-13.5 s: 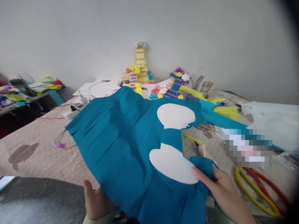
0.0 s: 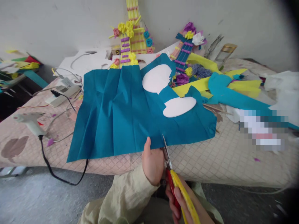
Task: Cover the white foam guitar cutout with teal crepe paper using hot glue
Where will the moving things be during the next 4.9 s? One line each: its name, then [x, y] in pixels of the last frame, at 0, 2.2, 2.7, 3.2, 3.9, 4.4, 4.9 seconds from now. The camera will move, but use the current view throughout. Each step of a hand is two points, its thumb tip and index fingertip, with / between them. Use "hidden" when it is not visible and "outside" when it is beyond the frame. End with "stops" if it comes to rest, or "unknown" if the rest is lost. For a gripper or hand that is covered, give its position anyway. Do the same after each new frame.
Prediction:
left hand: [149, 136]/[158, 126] [149, 139]/[157, 128] [149, 141]/[158, 132] [150, 140]/[163, 133] [150, 142]/[160, 133] [153, 146]/[158, 134] [151, 146]/[160, 137]
right hand: [172, 185]/[165, 183] [170, 187]/[166, 188] [173, 187]/[169, 196] [171, 183]/[170, 192] [170, 184]/[165, 193] unknown

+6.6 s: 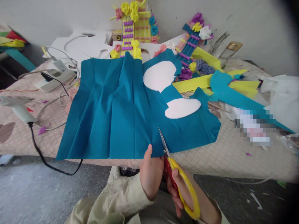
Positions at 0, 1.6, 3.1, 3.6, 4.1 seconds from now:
teal crepe paper sheet: [133, 110] [130, 113] hidden [136, 118] [136, 118]
white foam guitar cutout: [171, 92] [171, 95] hidden [174, 98] [174, 97]
red and yellow scissors: [172, 165] [172, 166] hidden hidden [168, 161]
left hand: [149, 143]/[158, 134] [151, 148]/[163, 141] unknown

